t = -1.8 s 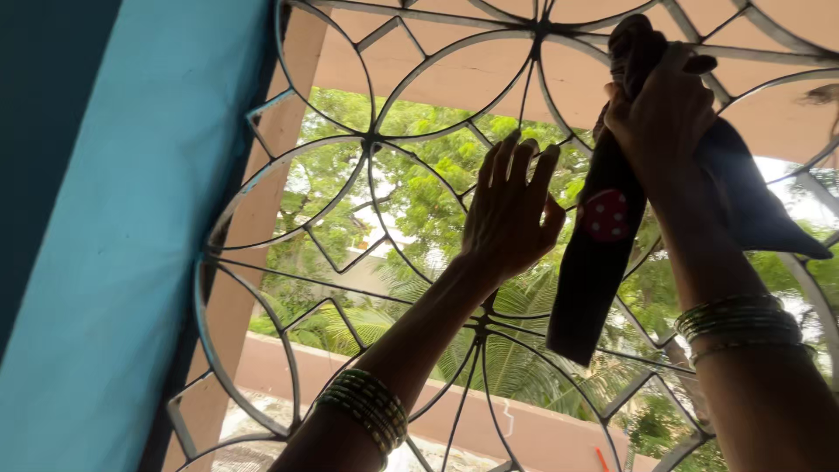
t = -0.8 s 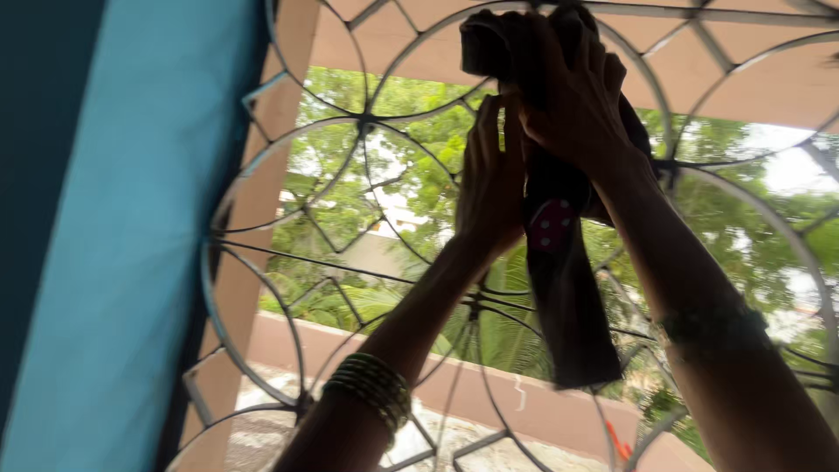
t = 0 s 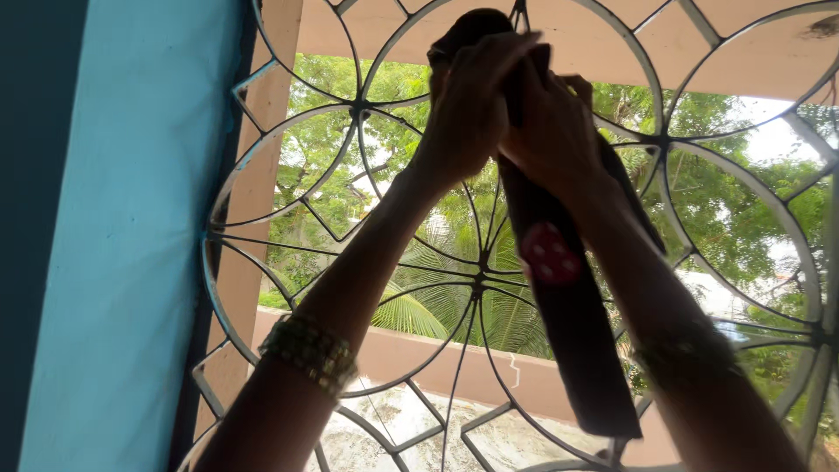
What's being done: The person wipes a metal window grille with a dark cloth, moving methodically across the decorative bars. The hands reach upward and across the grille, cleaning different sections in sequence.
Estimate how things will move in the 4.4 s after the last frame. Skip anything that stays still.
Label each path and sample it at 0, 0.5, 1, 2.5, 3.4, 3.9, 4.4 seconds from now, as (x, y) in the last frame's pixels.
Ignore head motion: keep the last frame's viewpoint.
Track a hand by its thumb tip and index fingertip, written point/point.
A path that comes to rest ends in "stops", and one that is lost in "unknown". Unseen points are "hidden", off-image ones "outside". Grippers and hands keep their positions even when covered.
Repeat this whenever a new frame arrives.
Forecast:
dark cloth with a red polka-dot patch: (537, 197) (481, 259) (596, 236) (539, 253) (496, 294) (538, 334) (538, 356)
left hand: (511, 99)/(537, 41) (490, 213)/(485, 140) (624, 166)/(583, 87) (562, 178)/(536, 115) (510, 251)/(495, 183) (543, 277)/(530, 209) (540, 328)/(518, 262)
right hand: (484, 118)/(504, 71) (462, 205)/(485, 156) (557, 163)/(565, 108) (524, 187)/(535, 143) (475, 231)/(502, 186) (508, 262)/(532, 210) (492, 313)/(514, 263)

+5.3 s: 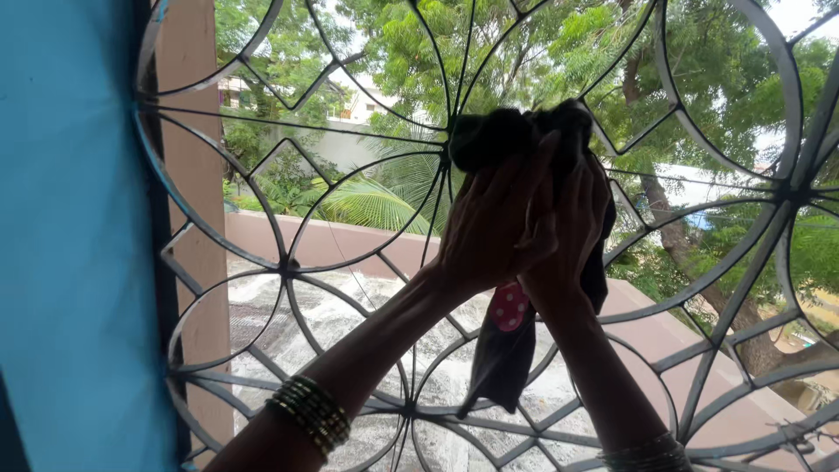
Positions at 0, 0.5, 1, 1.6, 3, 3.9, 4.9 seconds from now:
dark cloth with a red polka-dot patch: (531, 229) (529, 217) (513, 310) (461, 299) (543, 354) (469, 347) (482, 444)
left hand: (553, 222)/(543, 137) (573, 184)/(548, 110) (527, 315)/(518, 225) (495, 275)/(508, 223) (535, 399)/(558, 339) (478, 334)/(482, 280) (470, 434)/(480, 368)
right hand: (518, 185)/(547, 135) (516, 158)/(551, 106) (502, 286)/(511, 226) (467, 278)/(489, 236) (527, 397)/(539, 331) (455, 327)/(467, 288) (527, 423)/(503, 380)

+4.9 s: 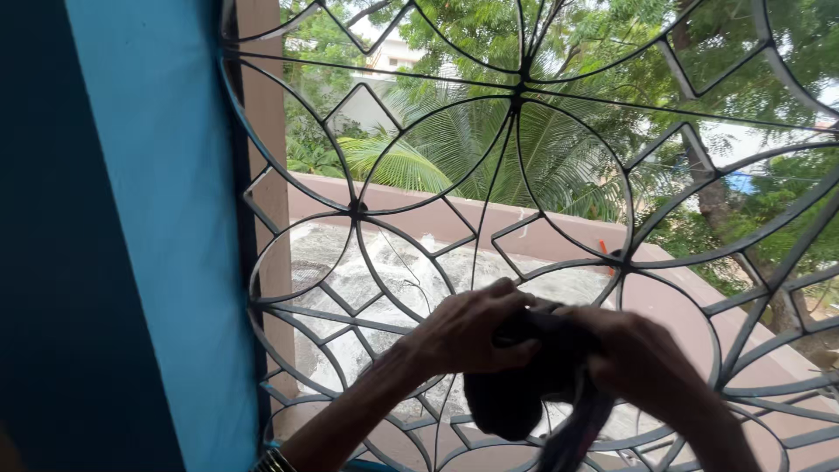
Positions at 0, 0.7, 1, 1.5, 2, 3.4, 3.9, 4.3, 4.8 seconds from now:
dark cloth with a red polka-dot patch: (540, 367) (597, 246) (588, 225) (560, 336) (526, 326) (529, 430) (560, 359) (599, 387) (633, 363)
left hand: (532, 357)/(539, 302) (593, 187)/(584, 155) (622, 232)/(630, 164) (601, 386)/(625, 340) (572, 343)/(584, 293) outside/(559, 405) (612, 407)/(619, 375) (686, 460)/(696, 406) (694, 415)/(699, 383)
right hand: (581, 351)/(559, 314) (574, 257)/(603, 179) (556, 220)/(614, 168) (540, 327)/(553, 302) (506, 315)/(530, 287) (524, 434)/(529, 402) (580, 376)/(598, 353) (634, 414)/(660, 393) (655, 385)/(677, 364)

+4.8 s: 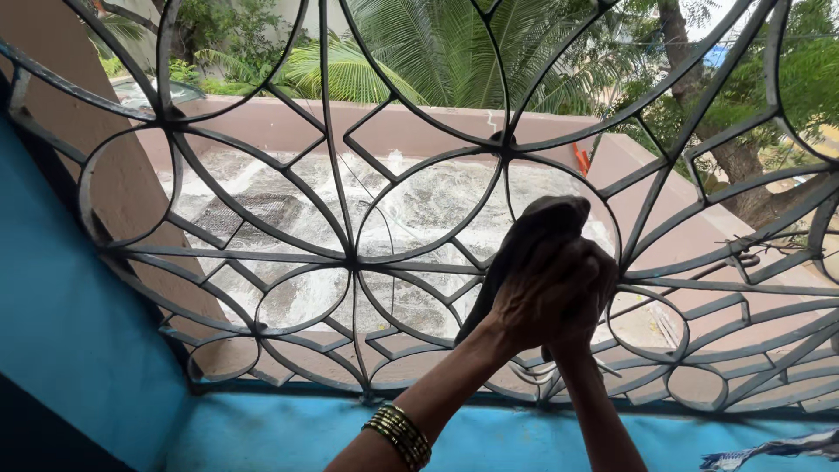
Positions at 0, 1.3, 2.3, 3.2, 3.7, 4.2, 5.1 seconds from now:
dark cloth with a red polka-dot patch: (531, 260) (516, 367) (391, 324) (355, 311) (380, 335) (493, 322) (647, 273)
left hand: (588, 304)/(593, 272) (554, 373)/(564, 335) (414, 324)/(405, 275) (360, 352)/(355, 312) (426, 368)/(431, 325) (502, 348)/(518, 312) (613, 283)/(637, 242)
right hand: (552, 280)/(575, 255) (519, 358)/(535, 333) (398, 319)/(408, 287) (361, 329)/(360, 315) (406, 346)/(415, 321) (513, 303)/(533, 286) (665, 251)/(685, 236)

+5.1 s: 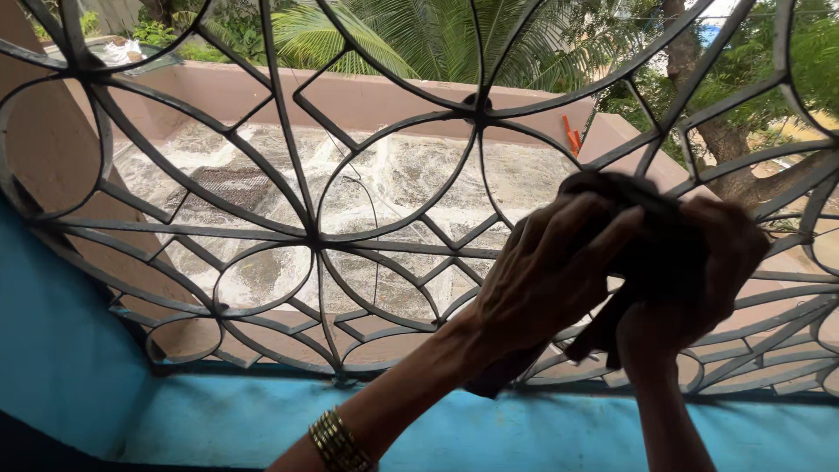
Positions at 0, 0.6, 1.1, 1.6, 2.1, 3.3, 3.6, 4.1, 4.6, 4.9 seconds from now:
dark cloth with a red polka-dot patch: (629, 262) (590, 278) (637, 231) (599, 304) (717, 254) (788, 286) (766, 248) (715, 34) (539, 170) (671, 65)
left hand: (592, 272)/(619, 228) (593, 292)/(597, 259) (683, 208)/(702, 156) (627, 307)/(646, 263) (759, 206)/(764, 135) (793, 354)/outside (717, 213)/(763, 118) outside (562, 158)/(572, 119) (697, 30)/outside
right hand: (650, 238)/(672, 222) (589, 283)/(604, 265) (679, 183)/(728, 149) (606, 311)/(626, 271) (707, 225)/(806, 186) (754, 295)/(765, 255) (819, 181)/(828, 126) outside (560, 141)/(587, 85) outside

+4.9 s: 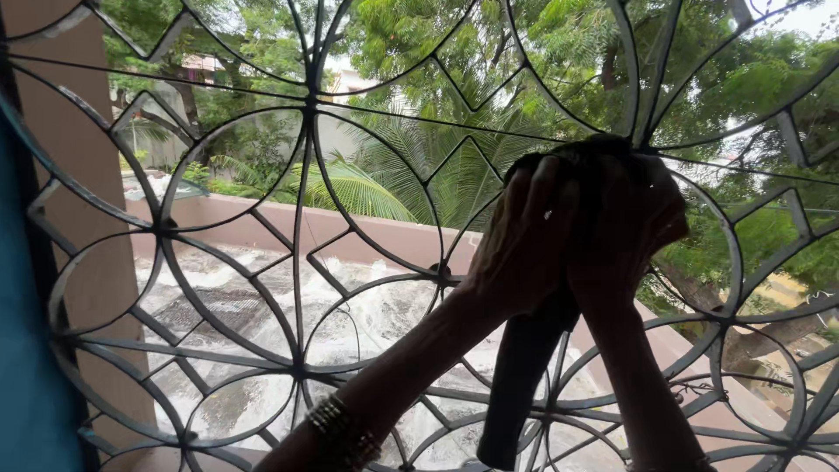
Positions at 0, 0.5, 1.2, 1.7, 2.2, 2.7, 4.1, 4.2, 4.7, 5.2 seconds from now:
dark cloth with a red polka-dot patch: (561, 256) (517, 303) (568, 200) (531, 238) (498, 234) (534, 139) outside outside outside outside
left hand: (573, 237)/(574, 177) (524, 298)/(521, 264) (578, 147)/(586, 86) (524, 190)/(544, 156) (497, 216)/(505, 171) (504, 184)/(523, 89) outside outside outside outside
right hand: (580, 197)/(613, 163) (513, 261)/(537, 228) (586, 104)/(601, 80) (550, 162)/(585, 127) (496, 181)/(517, 145) (563, 53)/(542, 32) outside outside outside outside

